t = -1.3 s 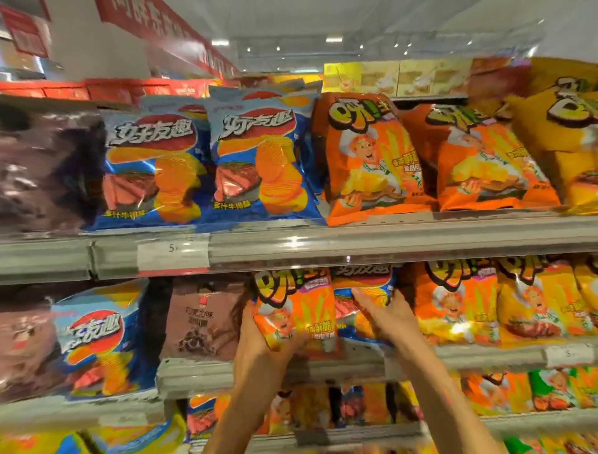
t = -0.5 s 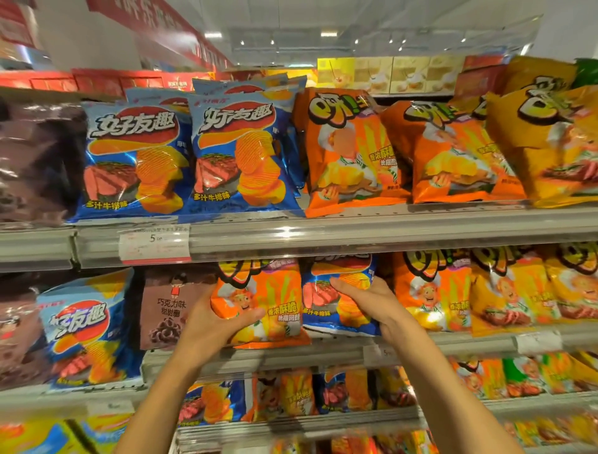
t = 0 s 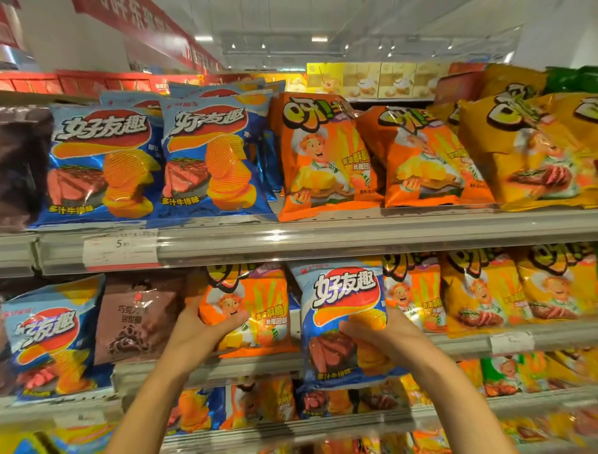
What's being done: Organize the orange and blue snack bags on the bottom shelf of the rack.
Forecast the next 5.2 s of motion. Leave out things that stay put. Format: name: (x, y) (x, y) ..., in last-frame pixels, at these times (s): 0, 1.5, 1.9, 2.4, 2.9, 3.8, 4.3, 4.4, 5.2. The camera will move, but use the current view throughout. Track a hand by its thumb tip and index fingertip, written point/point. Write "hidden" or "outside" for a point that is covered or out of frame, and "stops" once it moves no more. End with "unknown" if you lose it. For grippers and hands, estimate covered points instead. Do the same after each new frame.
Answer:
orange potato stick bag: (245, 309) (343, 299) stops
blue potato chip bag: (346, 320) (282, 320) (245, 302) (243, 306) (241, 305) stops
blue potato chip bag: (53, 339) (53, 339) (53, 339) (53, 339) (53, 339) (57, 338) (57, 335) (51, 334) (78, 315)
brown chocolate ring snack bag: (136, 318) (136, 318) (136, 318) (136, 318) (136, 318) (149, 313) (145, 316) (151, 314) (209, 323)
left hand: (246, 317)/(231, 297) (203, 376)/(208, 353) (208, 405)/(200, 360) (206, 393)/(202, 354) (188, 394)/(189, 351) (54, 371)/(51, 345) (51, 361)/(54, 359) (47, 359)/(49, 353) (79, 324)/(82, 329)
right hand: (338, 321)/(346, 318) (270, 345)/(283, 322) (238, 306)/(253, 288) (230, 319)/(248, 297) (249, 325)/(279, 305) (108, 336)/(167, 305) (111, 333)/(151, 310) (114, 330)/(163, 306) (168, 343)/(220, 314)

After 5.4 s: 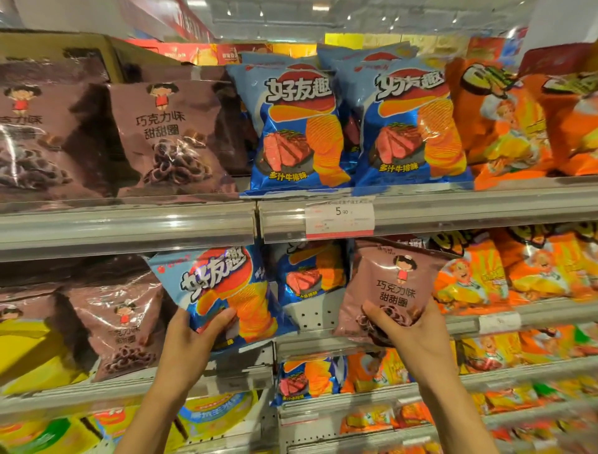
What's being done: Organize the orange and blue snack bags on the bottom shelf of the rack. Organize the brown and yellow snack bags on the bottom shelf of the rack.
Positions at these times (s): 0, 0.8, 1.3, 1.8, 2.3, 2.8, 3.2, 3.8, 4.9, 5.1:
blue potato chip bag: (224, 296) (298, 312) (302, 278) (312, 280) (321, 282) stops
brown chocolate ring snack bag: (392, 292) (413, 300) (436, 314) (415, 323) (257, 354) (221, 320) (222, 322) (231, 317) stops
yellow snack bag: (33, 358) (33, 358) (33, 358) (33, 358) (33, 358) (33, 358) (33, 358) (33, 358) (36, 347) (50, 344)
left hand: (230, 311)/(228, 309) (286, 315)/(287, 303) (296, 282)/(280, 286) (320, 297)/(306, 293) (182, 392)/(184, 366) (156, 427)/(155, 384) (162, 427)/(158, 378) (61, 427)/(63, 402) outside outside
right hand: (367, 310)/(389, 283) (385, 320)/(403, 296) (413, 331)/(429, 312) (393, 348)/(410, 320) (225, 390)/(266, 330) (197, 347)/(231, 317) (197, 344)/(235, 330) (210, 349)/(242, 337) outside outside/(23, 360)

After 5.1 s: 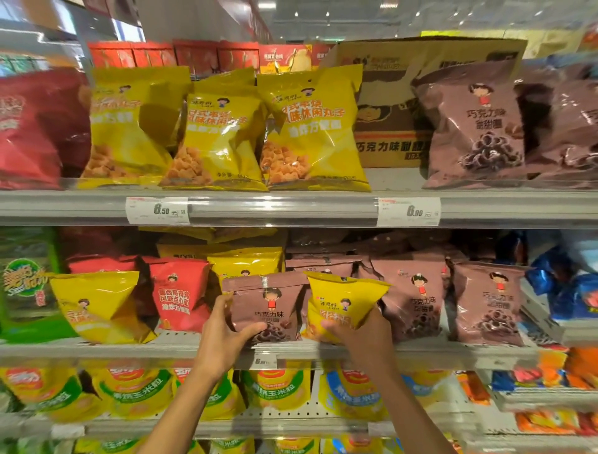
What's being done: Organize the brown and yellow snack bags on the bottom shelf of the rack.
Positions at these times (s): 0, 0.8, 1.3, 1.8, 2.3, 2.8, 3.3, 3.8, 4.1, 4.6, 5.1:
brown chocolate ring snack bag: (265, 307) (349, 307) (357, 307) stops
yellow snack bag: (340, 305) (451, 328) (332, 330) (269, 297) (262, 301) (275, 302) stops
yellow snack bag: (98, 306) (98, 306) (98, 306) (98, 306) (98, 306) (98, 306) (111, 304) (118, 305) (117, 305) (117, 304) (139, 288)
red noodle snack bag: (178, 293) (178, 293) (178, 293) (178, 293) (178, 293) (178, 293) (181, 292) (185, 292) (183, 292) (168, 296) (212, 315)
left hand: (268, 326)/(243, 298) (346, 321)/(331, 301) (256, 344)/(258, 341) (186, 374)/(196, 345) (186, 376)/(193, 353) (175, 366)/(181, 343) (95, 330)/(65, 299) (112, 329)/(94, 303) (111, 329)/(99, 306) (110, 330)/(100, 313) (136, 314)/(132, 297)
right hand: (322, 325)/(345, 315) (424, 339)/(446, 321) (315, 353)/(331, 318) (240, 315)/(254, 293) (240, 324)/(257, 309) (250, 327)/(271, 316) (161, 314)/(202, 287) (160, 308)/(203, 286) (157, 307)/(191, 286) (144, 307)/(179, 288) (176, 333)/(214, 313)

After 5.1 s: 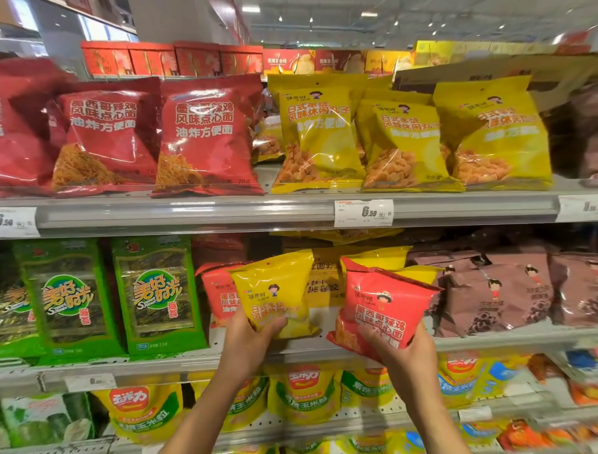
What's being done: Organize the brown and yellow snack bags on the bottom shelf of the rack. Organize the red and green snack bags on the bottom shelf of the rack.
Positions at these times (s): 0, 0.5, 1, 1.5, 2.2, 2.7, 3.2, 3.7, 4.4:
yellow snack bag: (276, 293) (312, 291) (314, 286) stops
red noodle snack bag: (383, 314) (416, 345) (347, 337) (250, 305) (242, 316) (248, 318) stops
green seaweed pack: (159, 296) (159, 296) (159, 296) (159, 296) (159, 296) (159, 296) (165, 293) (175, 294) (132, 298)
left hand: (283, 320)/(273, 303) (316, 311)/(313, 301) (271, 336)/(273, 333) (193, 381)/(195, 357) (192, 384)/(195, 357) (171, 395)/(177, 360) (52, 395)/(66, 364) outside outside
right hand: (355, 333)/(377, 312) (392, 363)/(406, 339) (330, 366)/(343, 339) (237, 330)/(251, 304) (230, 343)/(240, 329) (218, 352)/(239, 339) (158, 314)/(203, 293) (166, 321)/(178, 316) (128, 323)/(144, 323)

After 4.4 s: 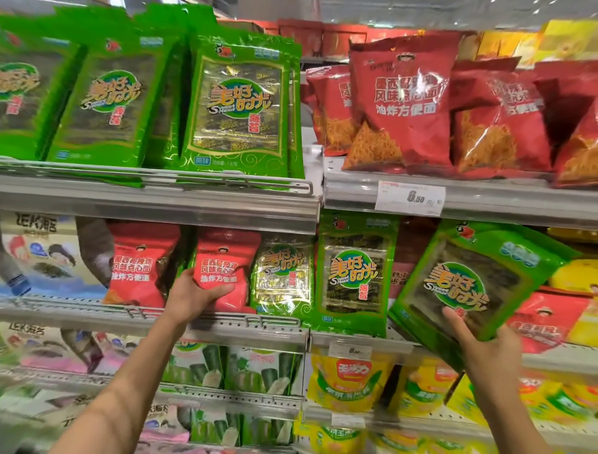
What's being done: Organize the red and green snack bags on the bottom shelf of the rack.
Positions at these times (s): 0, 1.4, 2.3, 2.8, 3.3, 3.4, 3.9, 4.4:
green seaweed pack: (472, 286) outside (530, 364) (295, 311) (218, 268) (206, 267) (202, 267) (196, 266)
red noodle snack bag: (224, 269) (430, 291) stops
left hand: (235, 290)/(219, 279) (450, 318)/(425, 297) (431, 330)/(425, 328) (220, 335)/(218, 319) (181, 342)/(173, 312) (181, 343)/(172, 312) (179, 338)/(175, 306) (201, 349)/(200, 312)
right hand: (448, 308)/(454, 310) (574, 402)/(577, 389) (503, 402)/(500, 382) (293, 335)/(308, 334) (221, 263)/(245, 258) (212, 261)/(235, 257) (204, 265)/(243, 263) (268, 278)/(275, 275)

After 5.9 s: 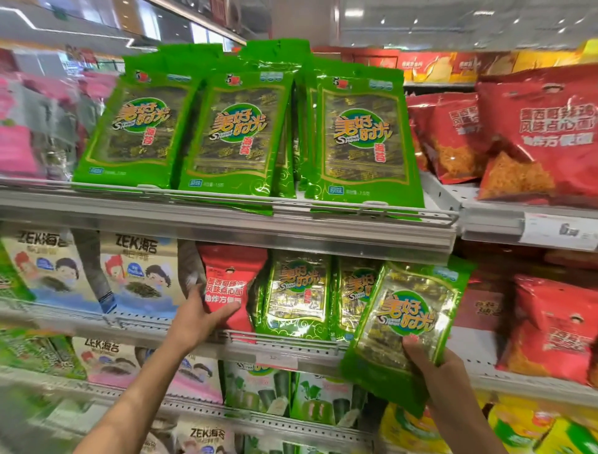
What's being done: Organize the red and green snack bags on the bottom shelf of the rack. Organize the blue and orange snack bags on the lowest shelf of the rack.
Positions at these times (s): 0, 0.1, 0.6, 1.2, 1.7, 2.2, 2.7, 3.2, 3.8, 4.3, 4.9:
green seaweed pack: (406, 328) (388, 330) (341, 329) (251, 280) (225, 280) (229, 281) (229, 281) (229, 281) (229, 281) hidden hidden
red noodle snack bag: (229, 286) (229, 287) (233, 284) (152, 343) (126, 370) (248, 330) (445, 305) (467, 318) (463, 315) (501, 324) hidden
left hand: (239, 307)/(217, 292) (240, 310)/(223, 293) (244, 305)/(231, 291) (170, 366)/(155, 344) (147, 391)/(127, 371) (263, 350)/(248, 330) (460, 333)/(437, 303) (490, 341)/(457, 316) (481, 340)/(451, 323) outside/(577, 399) outside
right hand: (404, 338)/(398, 335) (387, 342)/(384, 340) (342, 334)/(346, 340) (253, 272)/(275, 273) (230, 290)/(260, 279) (327, 315)/(327, 308) (513, 372)/(503, 394) (523, 376)/(506, 386) (531, 376)/(512, 389) outside unknown

